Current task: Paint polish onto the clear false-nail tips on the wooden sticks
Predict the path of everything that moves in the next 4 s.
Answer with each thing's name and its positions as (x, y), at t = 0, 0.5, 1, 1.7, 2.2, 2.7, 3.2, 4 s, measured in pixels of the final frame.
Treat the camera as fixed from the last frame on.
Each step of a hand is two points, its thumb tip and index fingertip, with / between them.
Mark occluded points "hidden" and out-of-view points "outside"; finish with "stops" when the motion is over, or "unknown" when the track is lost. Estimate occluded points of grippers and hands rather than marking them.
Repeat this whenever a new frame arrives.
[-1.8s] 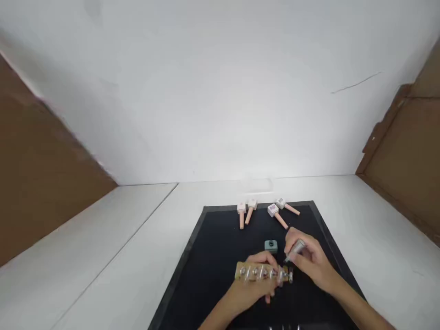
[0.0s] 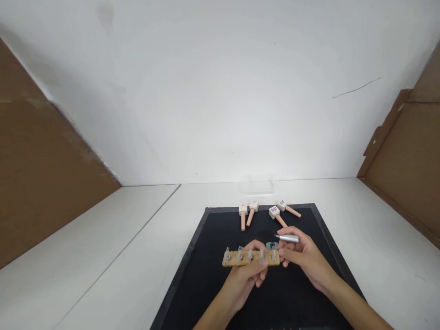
wooden stick with clear nail tips: (251, 258) (246, 262) (248, 269) stops
silver polish brush cap: (289, 238) (286, 243) (297, 237) (297, 255) (295, 256) (297, 255) (296, 250) (297, 248)
left hand: (270, 258)/(263, 254) (276, 268)/(271, 262) (280, 275)/(275, 269) (287, 282)/(275, 274) (285, 279)/(273, 275) (287, 282)/(274, 275) (284, 283)/(273, 276) (283, 282)/(272, 275)
right hand: (275, 250)/(276, 235) (272, 258)/(272, 241) (294, 231)/(284, 236) (291, 244)/(286, 262) (287, 246)/(284, 262) (290, 245)/(286, 261) (290, 239)/(285, 252) (293, 237)/(288, 252)

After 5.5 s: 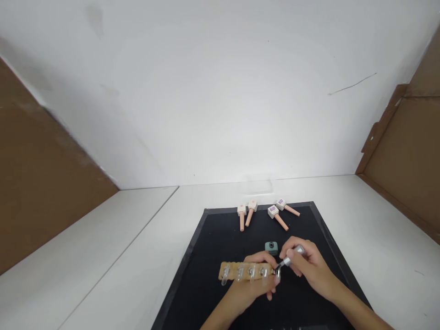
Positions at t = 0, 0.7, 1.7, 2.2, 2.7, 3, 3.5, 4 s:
wooden stick with clear nail tips: (250, 271) (252, 273) (258, 277) (256, 272) (252, 270) (248, 273) (264, 292) (283, 305)
silver polish brush cap: (293, 256) (297, 233) (278, 242) stops
left hand: (283, 279)/(276, 273) (288, 288)/(279, 279) (295, 294)/(284, 284) (291, 288)/(282, 278) (285, 284)/(279, 276) (280, 289)/(274, 271) (295, 323)/(295, 302) outside/(314, 317)
right hand: (285, 248)/(282, 263) (290, 228)/(286, 232) (273, 244)/(268, 242) (269, 247)/(265, 241) (273, 251)/(266, 242) (291, 246)/(286, 242) (295, 314)/(290, 292) outside/(310, 305)

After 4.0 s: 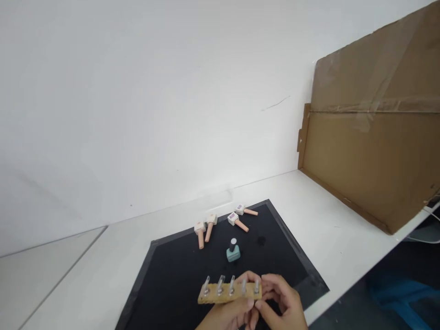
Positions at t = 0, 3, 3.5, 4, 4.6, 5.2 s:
wooden stick with clear nail tips: outside outside outside outside (237, 282) (244, 275)
silver polish brush cap: (233, 244) (233, 244) (233, 244) (233, 244) (225, 248) (221, 248)
right hand: (256, 302)/(255, 281) outside unknown

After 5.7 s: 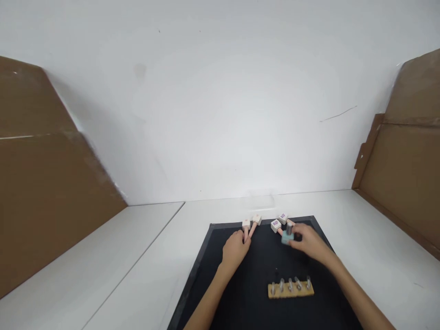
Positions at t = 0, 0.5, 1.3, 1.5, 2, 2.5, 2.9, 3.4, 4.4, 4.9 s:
silver polish brush cap: (289, 228) (316, 218) stops
teal polish bottle: (287, 238) (314, 227) stops
white square polish bottle: (245, 225) (247, 224) (278, 254) (278, 254) (272, 260) (280, 257) (272, 259) (271, 266) (264, 251) (262, 252)
pink polish brush cap: (245, 236) (238, 230) (275, 233) (278, 230) (287, 250) (289, 235) (282, 247) (288, 258) (281, 244) (283, 248)
left hand: (246, 237)/(245, 242) (237, 231)/(240, 236) (277, 251)/(282, 243) (284, 259)/(284, 240) (276, 264)/(277, 240) (230, 230)/(262, 225) (273, 261)/(273, 236) (276, 267)/(274, 256) (266, 255)/(266, 240) (263, 245)/(266, 242)
right hand: (289, 241)/(289, 239) (314, 226)/(315, 221) (273, 247)/(268, 254) (279, 238)/(268, 259) (275, 254)/(260, 254) (283, 247)/(269, 252) (275, 253)/(269, 244) (290, 238)/(291, 257) (284, 238)/(280, 240) (283, 242)/(278, 241)

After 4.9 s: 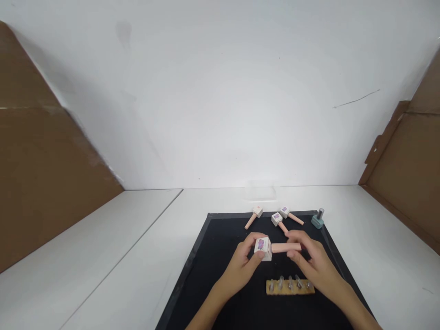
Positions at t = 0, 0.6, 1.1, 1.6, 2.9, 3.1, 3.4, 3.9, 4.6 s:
white square polish bottle: (263, 248) (257, 248) (252, 248) (248, 250) (255, 253) stops
pink polish brush cap: (286, 247) (291, 239) (293, 243) (290, 249) (286, 249) (285, 249) (279, 253) stops
left hand: (265, 247)/(268, 242) (258, 236)/(263, 241) (247, 236)/(259, 240) (242, 237)/(257, 243) (251, 237)/(264, 247) (251, 237)/(263, 247) (254, 237)/(264, 248) (256, 238)/(265, 247) (260, 242)/(263, 250)
right hand: (289, 245)/(283, 244) (297, 240)/(288, 244) (301, 244)/(296, 253) (297, 251)/(296, 263) (288, 252)/(286, 250) (289, 251)/(289, 249) (282, 254)/(276, 253) (278, 249)/(277, 250) (280, 250)/(277, 253)

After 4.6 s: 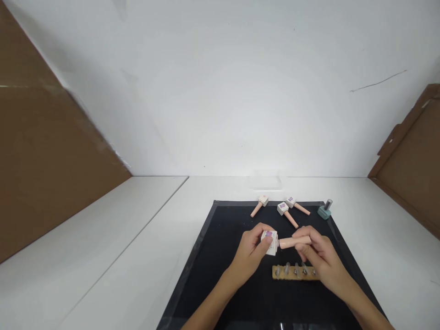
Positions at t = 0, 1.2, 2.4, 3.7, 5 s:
wooden stick with clear nail tips: (296, 272) (296, 272) (301, 274) (271, 271) (287, 236)
pink polish brush cap: (296, 242) (311, 243) (317, 229) (302, 223) (321, 213)
left hand: (273, 232)/(275, 239) (263, 226)/(270, 226) (274, 279)/(275, 265) (288, 241)/(293, 252) (266, 228)/(266, 236)
right hand: (295, 240)/(291, 243) (320, 245)/(320, 253) (316, 227)/(319, 233) (298, 251)/(303, 221) (317, 228)/(323, 212)

